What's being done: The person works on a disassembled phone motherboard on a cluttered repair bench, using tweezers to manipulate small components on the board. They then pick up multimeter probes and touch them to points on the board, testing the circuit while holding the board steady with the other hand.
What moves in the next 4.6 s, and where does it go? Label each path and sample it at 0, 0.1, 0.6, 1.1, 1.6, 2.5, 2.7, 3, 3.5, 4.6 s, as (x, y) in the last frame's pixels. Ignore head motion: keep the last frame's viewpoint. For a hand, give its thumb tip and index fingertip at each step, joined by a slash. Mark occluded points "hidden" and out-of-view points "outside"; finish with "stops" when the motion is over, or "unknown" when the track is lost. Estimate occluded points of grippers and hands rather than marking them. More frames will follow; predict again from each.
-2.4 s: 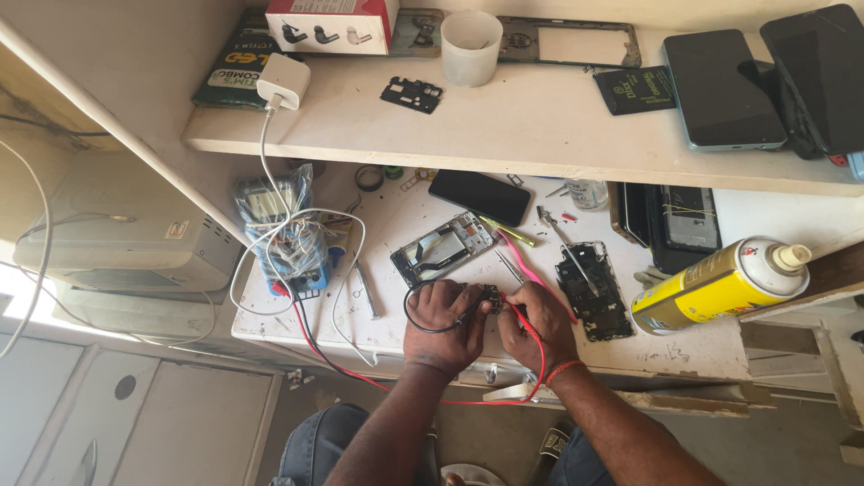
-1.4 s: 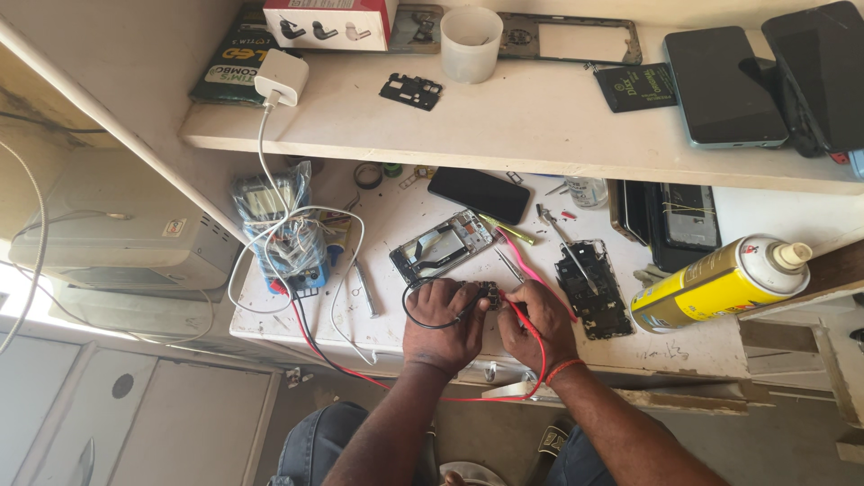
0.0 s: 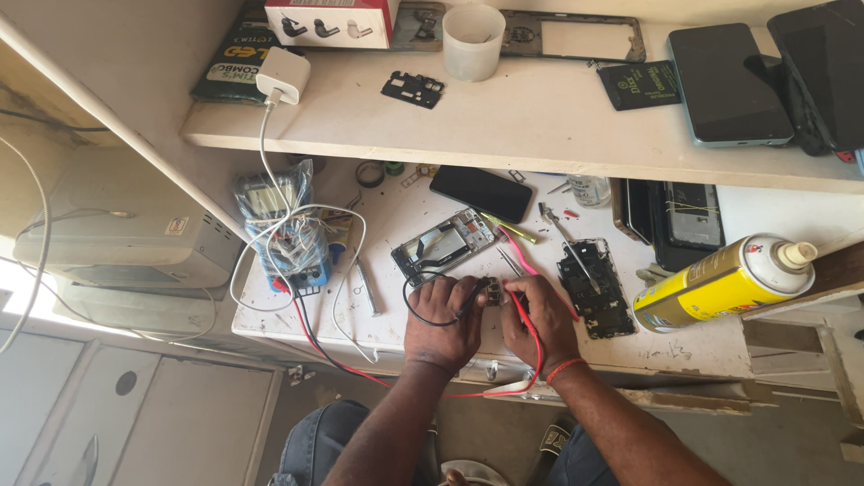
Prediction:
black multimeter probe: (468, 301) (468, 300) (454, 299) (459, 298) (455, 299) (457, 318) stops
left hand: (482, 299)/(475, 282) (481, 297)/(473, 279) (470, 296)/(462, 291) (473, 296)/(467, 292) (475, 298)/(466, 292) (468, 319)/(465, 310) (469, 315)/(464, 307) (473, 316)/(464, 302) stops
right hand: (508, 299)/(512, 288) (507, 298)/(509, 286) (501, 296)/(502, 283) (508, 294)/(508, 272) (511, 300)/(512, 279) (503, 318)/(493, 292) (499, 328)/(495, 298) (507, 326)/(504, 308) (500, 311)/(502, 304) (503, 314)/(501, 304)

